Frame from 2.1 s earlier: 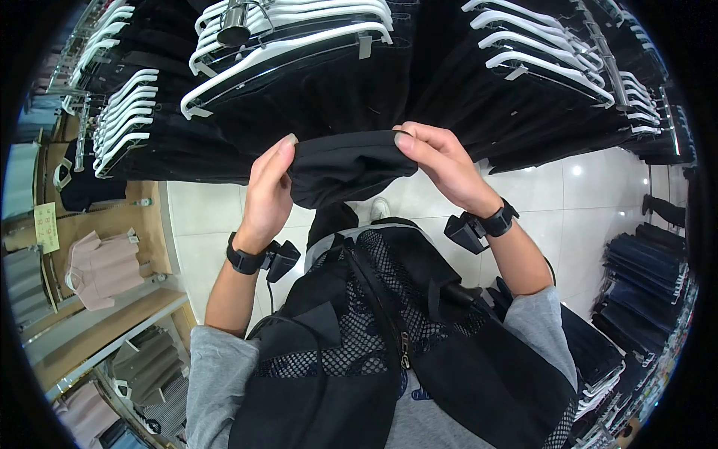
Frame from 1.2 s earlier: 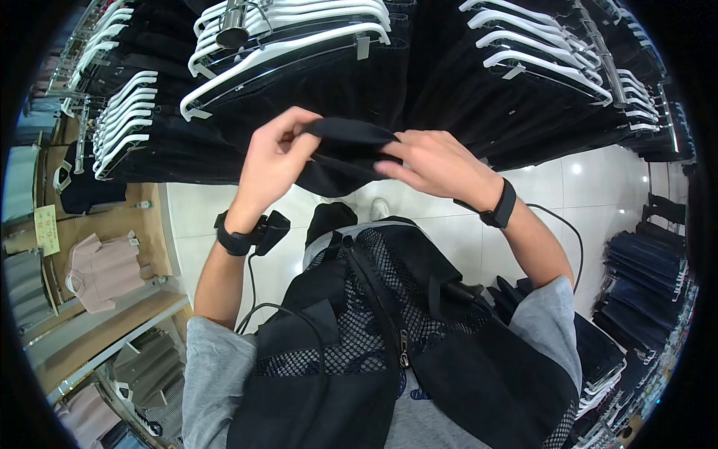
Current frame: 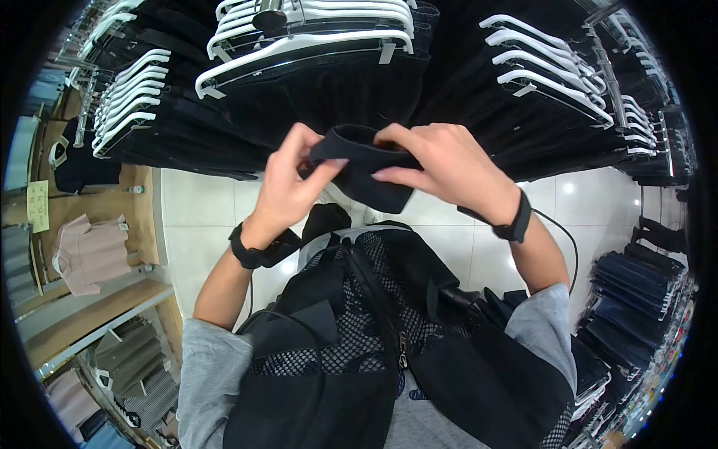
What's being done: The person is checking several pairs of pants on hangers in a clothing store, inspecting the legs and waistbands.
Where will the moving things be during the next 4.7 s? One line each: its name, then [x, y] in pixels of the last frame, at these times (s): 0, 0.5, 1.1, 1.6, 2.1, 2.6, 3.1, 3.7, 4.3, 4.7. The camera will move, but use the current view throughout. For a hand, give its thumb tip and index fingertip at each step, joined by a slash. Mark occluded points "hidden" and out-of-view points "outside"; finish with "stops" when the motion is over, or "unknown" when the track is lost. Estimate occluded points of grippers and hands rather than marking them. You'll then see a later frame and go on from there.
black pants on white clip hanger: [331, 101] [331, 98] [329, 100] [330, 99] [321, 110] [307, 104] [310, 111] [309, 113] [308, 105] [277, 94]
left hand: [338, 159]/[323, 152] [286, 126]/[292, 141] [357, 179]/[352, 125] [320, 158]/[328, 141] [252, 75]/[281, 76] [226, 81]/[232, 97] [221, 73]/[242, 82] [236, 125]/[252, 132] [283, 182]/[281, 185] [259, 174]/[267, 175]
right hand: [382, 168]/[395, 145] [405, 121]/[422, 122] [409, 99]/[414, 80] [407, 101]/[413, 81] [405, 81]/[325, 113] [332, 131]/[347, 161] [319, 152]/[308, 163] [346, 188]/[358, 196] [333, 111]/[315, 109] [272, 46]/[270, 38]

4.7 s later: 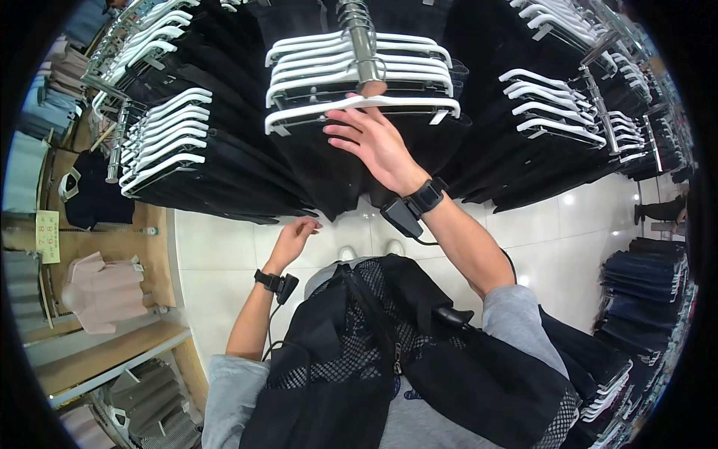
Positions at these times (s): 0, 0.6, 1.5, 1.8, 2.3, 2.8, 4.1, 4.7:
black pants on white clip hanger: [357, 152] [360, 208] [339, 199] [352, 161] [378, 124] [385, 124] [381, 139] [405, 156]
left hand: [312, 220]/[317, 221] [288, 215]/[294, 218] [292, 171]/[298, 172] [300, 126]/[304, 132] [304, 110]/[303, 110] [302, 109]/[301, 108] [293, 103]/[290, 104] [305, 107]/[302, 106]
right hand: [355, 107]/[344, 96] [403, 193]/[406, 188] [364, 160]/[389, 152] [367, 111]/[385, 109] [458, 96]/[459, 86] [448, 118]/[456, 109] [419, 177]/[413, 180] [459, 188]/[451, 192]

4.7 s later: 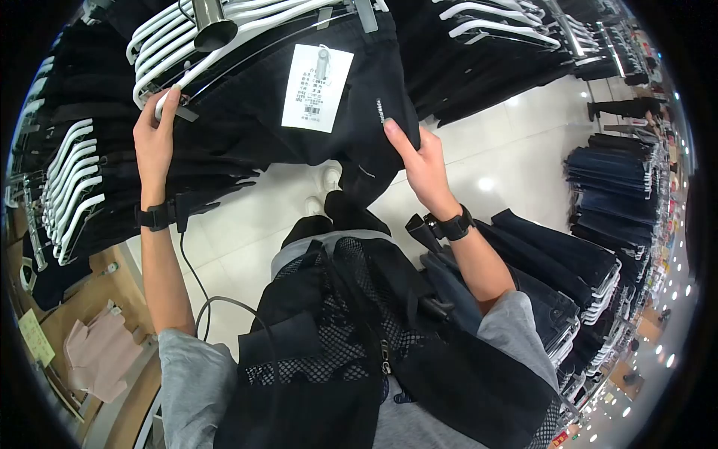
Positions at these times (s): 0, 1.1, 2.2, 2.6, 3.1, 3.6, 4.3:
black pants on white clip hanger: [309, 101] [380, 53] [346, 78] [359, 72] [360, 66] [351, 76] [334, 89]
left hand: [175, 90]/[175, 90] [422, 87]/[408, 80] [358, 105]/[362, 109] [372, 83]/[392, 95] [376, 72]/[375, 103] [347, 64]/[352, 89] [387, 130]/[384, 127]
right hand: [389, 122]/[380, 128] [438, 80]/[426, 106] [428, 42]/[406, 55] [439, 48]/[418, 65] [431, 95]/[413, 96] [406, 100]/[387, 109] [403, 64]/[378, 81]

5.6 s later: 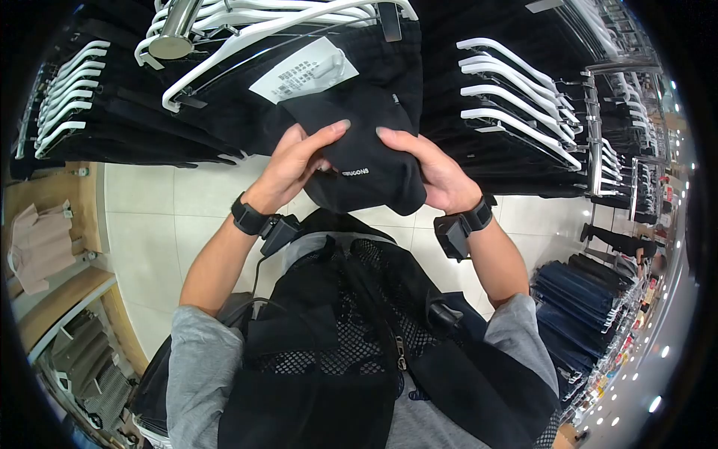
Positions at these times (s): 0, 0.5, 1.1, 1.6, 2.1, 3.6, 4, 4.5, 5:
black pants on white clip hanger: [331, 112] [326, 108] [334, 112] [325, 158] [324, 187] [324, 210] [314, 190] [306, 182] [310, 190]
left hand: [339, 121]/[347, 126] [328, 116]/[333, 127] [328, 65]/[343, 74] [321, 106]/[330, 121] [316, 133]/[326, 149] [261, 233]/[299, 240] [244, 236]/[284, 239] [249, 232]/[275, 232] [267, 249]/[296, 234]
right hand: [386, 124]/[357, 130] [396, 109]/[374, 113] [348, 167]/[334, 158] [361, 225]/[336, 217] [427, 264]/[364, 256] [420, 251]/[405, 256] [403, 242]/[407, 262] [411, 229]/[411, 244] [391, 260]/[380, 221]

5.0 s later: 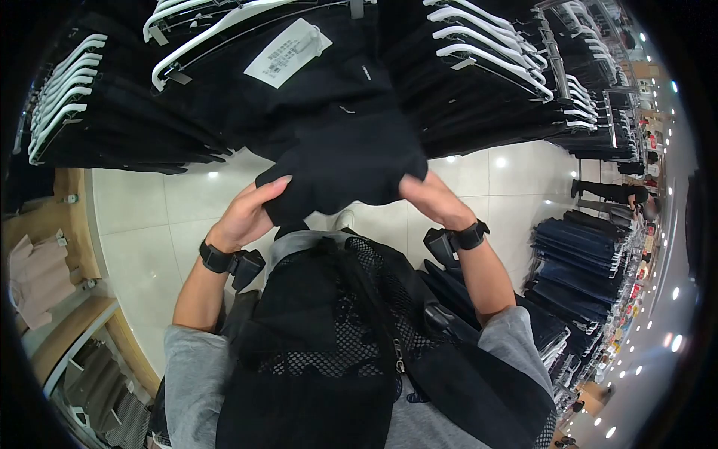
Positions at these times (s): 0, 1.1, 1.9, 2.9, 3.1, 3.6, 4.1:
black pants on white clip hanger: [316, 114] [327, 140] [332, 146] [328, 124] [323, 116] [320, 116] [315, 116]
left hand: [279, 177]/[305, 166] [259, 217]/[281, 175] [256, 242]/[293, 184] [346, 208]/[341, 170] [386, 216]/[374, 177] [361, 210]/[347, 213] [368, 186]/[340, 190]
right hand: [401, 162]/[383, 140] [448, 182]/[416, 154] [404, 239]/[385, 212] [399, 181]/[393, 186] [374, 170]/[370, 180] [376, 199]/[379, 204] [360, 208]/[365, 199]

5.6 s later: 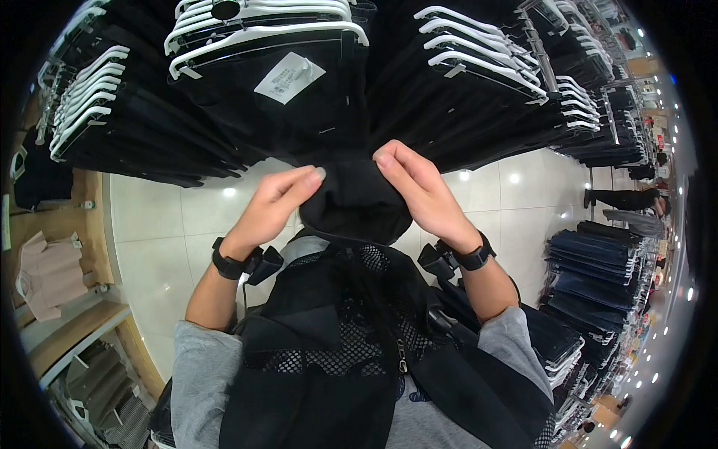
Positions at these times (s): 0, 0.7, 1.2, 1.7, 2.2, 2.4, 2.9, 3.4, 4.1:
black pants on white clip hanger: [312, 118] [296, 102] [304, 110] [315, 108] [294, 104] [292, 107] [286, 109] [286, 103] [243, 116]
left hand: [315, 170]/[316, 192] [306, 170]/[301, 136] [284, 118]/[295, 124] [268, 103]/[282, 107] [273, 184]/[269, 170] [225, 166]/[208, 149] [219, 121]/[197, 100] [246, 150]/[244, 142] [224, 147]/[238, 149]
right hand: [380, 157]/[376, 169] [398, 113]/[378, 129] [356, 163]/[351, 141] [374, 172]/[366, 138] [412, 172]/[399, 165] [412, 182]/[403, 177] [418, 170]/[421, 166] [382, 198]/[380, 196] [293, 168]/[297, 182]

